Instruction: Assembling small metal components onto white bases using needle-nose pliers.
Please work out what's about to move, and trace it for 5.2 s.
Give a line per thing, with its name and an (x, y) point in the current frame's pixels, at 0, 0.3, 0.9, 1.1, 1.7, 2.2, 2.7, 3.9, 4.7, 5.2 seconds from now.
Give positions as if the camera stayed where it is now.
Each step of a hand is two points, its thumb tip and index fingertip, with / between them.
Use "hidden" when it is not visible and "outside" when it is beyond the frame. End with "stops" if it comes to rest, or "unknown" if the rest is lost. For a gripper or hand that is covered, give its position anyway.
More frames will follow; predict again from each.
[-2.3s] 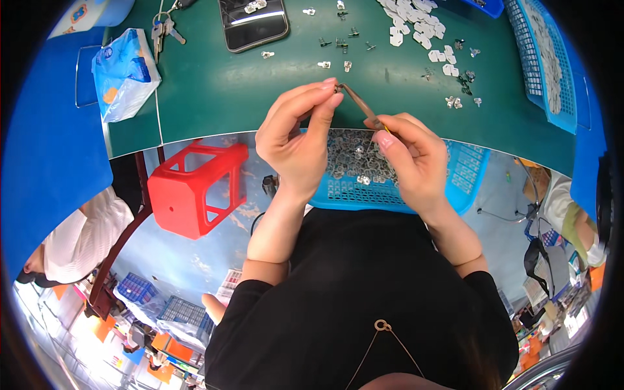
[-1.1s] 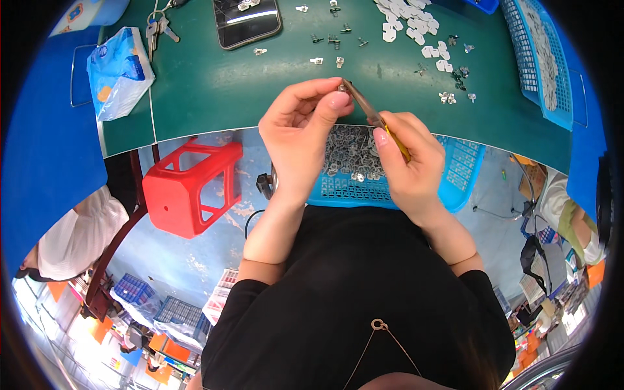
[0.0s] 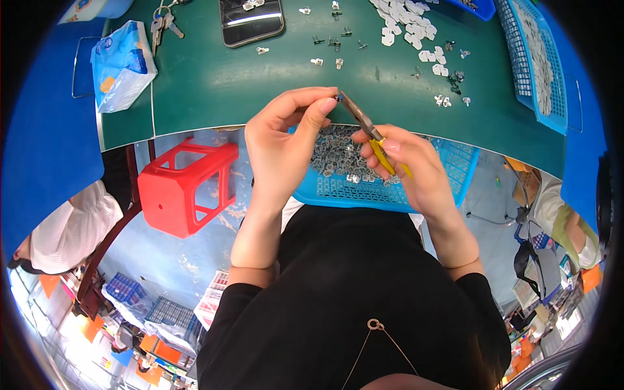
yellow-handled needle-nose pliers: (374, 137) (387, 123) (381, 121) (369, 115) (369, 118) (372, 117) (374, 117) (376, 124) (364, 109) (364, 121)
small metal clip: (337, 97) (329, 95) (314, 91) stops
small metal clip: (317, 61) (317, 61) (327, 55) (321, 57) (328, 72) (333, 73) (338, 73) (303, 70) hidden hidden
small metal clip: (262, 50) (262, 50) (262, 50) (262, 50) (262, 50) (262, 50) (262, 50) (262, 50) (305, 56) (315, 69)
left hand: (329, 100)/(330, 92) (319, 92)/(314, 82) (333, 59)/(327, 54) (318, 63)/(313, 50) (328, 84)/(319, 71) (331, 84)/(323, 69) (334, 85)/(328, 72) (302, 76)/(294, 69) (297, 68)/(291, 55) (309, 82)/(296, 64)
right hand: (389, 139)/(360, 140) (391, 136)/(378, 117) (399, 124)/(367, 109) (381, 125)/(357, 102) (374, 131)/(362, 104) (380, 129)/(364, 104) (383, 130)/(366, 105) (388, 131)/(354, 121) (368, 128)/(357, 95) (366, 138)/(352, 104)

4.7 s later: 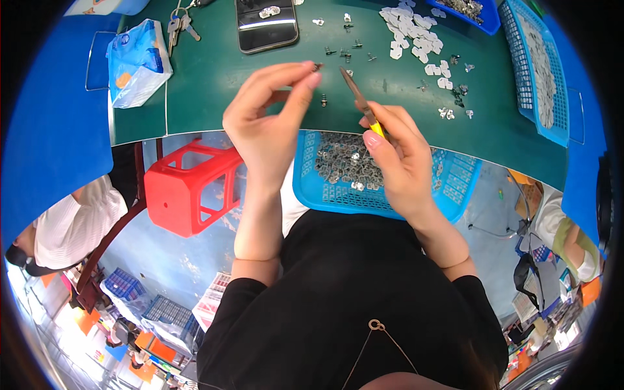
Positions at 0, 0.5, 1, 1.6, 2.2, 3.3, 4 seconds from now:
yellow-handled needle-nose pliers: (371, 119) (370, 131) (373, 129) (381, 134) (381, 144) (396, 117) (382, 122)
small metal clip: (318, 66) (327, 79) (335, 83) (348, 86) (355, 87) hidden hidden
small metal clip: (331, 52) (331, 52) (331, 52) (331, 52) (331, 52) (340, 48) (350, 75)
left hand: (310, 78)/(305, 65) (321, 92)/(309, 74) (327, 94)/(294, 75) (341, 93)/(327, 80) (343, 92)/(352, 93) (331, 53)/(330, 44) (338, 86)/(340, 75)
right hand: (374, 138)/(365, 106) (372, 147)/(360, 114) (377, 145)/(363, 115) (388, 150)/(375, 117) (402, 145)/(357, 151) (412, 132)/(377, 107) (388, 135)/(371, 113)

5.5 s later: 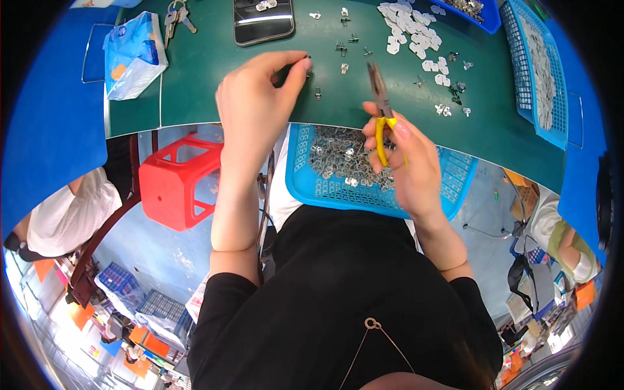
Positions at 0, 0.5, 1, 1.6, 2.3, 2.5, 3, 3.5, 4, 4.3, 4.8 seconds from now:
yellow-handled needle-nose pliers: (385, 114) (407, 113) (385, 117) (377, 119) (383, 122) (384, 132) (371, 121) (399, 116) (390, 112) (378, 115) (369, 118)
small metal clip: (315, 16) (315, 16) (315, 16) (315, 16) (315, 16) (315, 16) (315, 16) (315, 16) (343, 35) (334, 60) (326, 59)
left hand: (304, 64)/(302, 59) (342, 67)/(339, 60) (342, 69)/(338, 53) (338, 77)/(331, 62) (343, 79)/(344, 64) (333, 83)/(346, 75) (325, 70)/(328, 67) (317, 15)/outside (333, 39)/(338, 25) (325, 59)/(323, 51) (314, 55)/(314, 48)
right hand: (397, 123)/(366, 109) (422, 124)/(388, 102) (391, 135)/(379, 99) (380, 138)/(369, 102) (386, 134)/(378, 105) (385, 141)/(383, 109) (380, 133)/(354, 117) (411, 132)/(383, 105) (398, 129)/(381, 92) (380, 134)/(369, 93) (368, 138)/(359, 100)

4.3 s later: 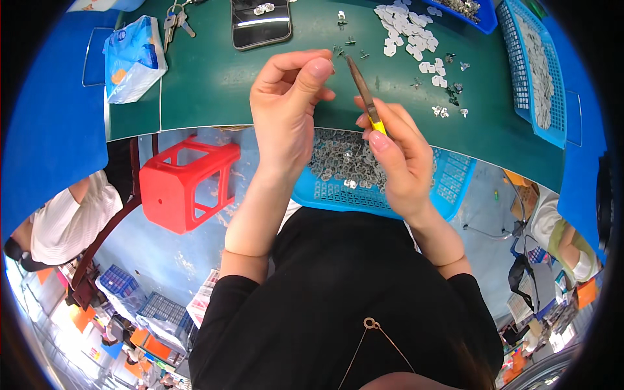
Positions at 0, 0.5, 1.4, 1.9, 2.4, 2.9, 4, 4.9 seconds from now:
yellow-handled needle-nose pliers: (375, 118) (366, 121) (368, 122) (374, 123) (369, 129) (396, 111) (368, 114) (368, 111)
small metal clip: (331, 64) (324, 63) (332, 71) (338, 74) (344, 71) hidden hidden hidden
small metal clip: (350, 41) (350, 41) (350, 41) (350, 41) (350, 41) (350, 41) (321, 59) (331, 58)
left hand: (322, 63)/(320, 55) (311, 60)/(311, 53) (335, 87)/(324, 71) (337, 86)/(327, 68) (332, 79)/(343, 76) (308, 56)/(303, 46) (310, 51)/(323, 61) (324, 60)/(320, 49)
right hand: (378, 137)/(366, 97) (366, 141)/(357, 103) (373, 140)/(358, 105) (375, 140)/(364, 106) (386, 138)/(340, 136) (405, 123)/(379, 102) (366, 132)/(358, 94) (370, 122)/(356, 93)

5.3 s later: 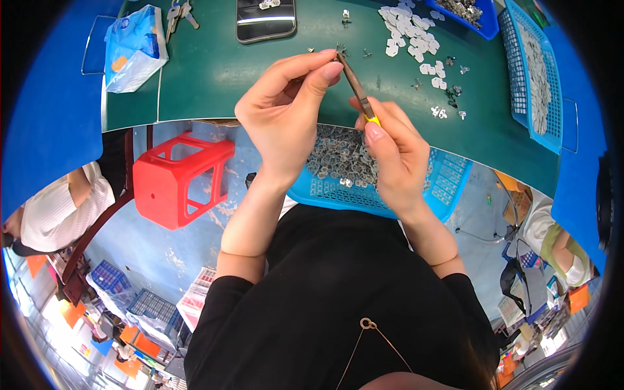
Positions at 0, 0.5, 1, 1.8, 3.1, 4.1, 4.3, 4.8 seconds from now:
yellow-handled needle-nose pliers: (370, 114) (376, 129) (390, 111) (424, 106) (391, 115) (407, 102) (413, 106) (399, 104)
small metal clip: (337, 57) (348, 67) hidden hidden hidden hidden hidden hidden
left hand: (332, 69)/(328, 54) (343, 78)/(337, 67) (294, 66)/(288, 54) (377, 51)/(381, 47) (359, 64)/(355, 60) (328, 14)/(326, 5) (346, 11)/(345, 5) (348, 19)/(350, 10)
right hand: (371, 127)/(359, 95) (395, 135)/(352, 130) (402, 122)/(365, 108) (433, 121)/(405, 94) (389, 128)/(381, 99) (422, 116)/(392, 94) (425, 120)/(395, 96) (407, 119)/(384, 88)

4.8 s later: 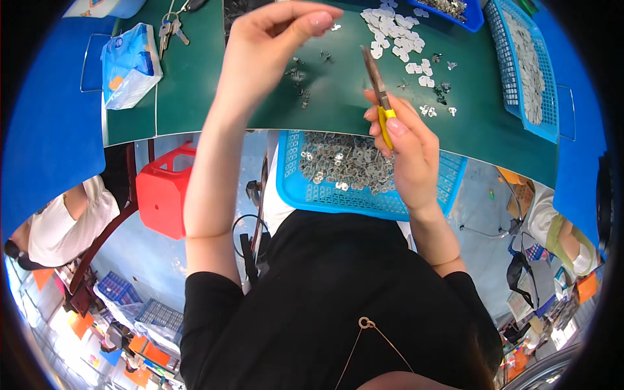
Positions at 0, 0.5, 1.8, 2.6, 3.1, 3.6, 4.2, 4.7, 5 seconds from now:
yellow-handled needle-nose pliers: (385, 105) (357, 116) (362, 123) (350, 127) (385, 110) (388, 107) (380, 115) (386, 121) (387, 135)
small metal clip: (331, 20) (314, 62) (322, 72) (319, 79) hidden hidden hidden hidden hidden
small metal clip: (335, 27) (335, 27) (335, 27) (335, 27) (335, 27) (345, 36) (347, 64) (353, 65) (357, 73)
left hand: (328, 25)/(330, 16) (309, 61)/(302, 58) (319, 84)/(312, 71) (307, 85)/(314, 81) (298, 48)/(294, 35) (340, 48)/(336, 34) (340, 74)/(339, 60) (346, 73)/(343, 56) (350, 78)/(355, 71)
right hand: (393, 120)/(370, 91) (359, 135)/(347, 97) (366, 138)/(353, 104) (366, 133)/(330, 130) (396, 120)/(368, 100) (389, 123)/(379, 88) (384, 129)/(370, 96) (388, 133)/(378, 101) (394, 147)/(378, 114)

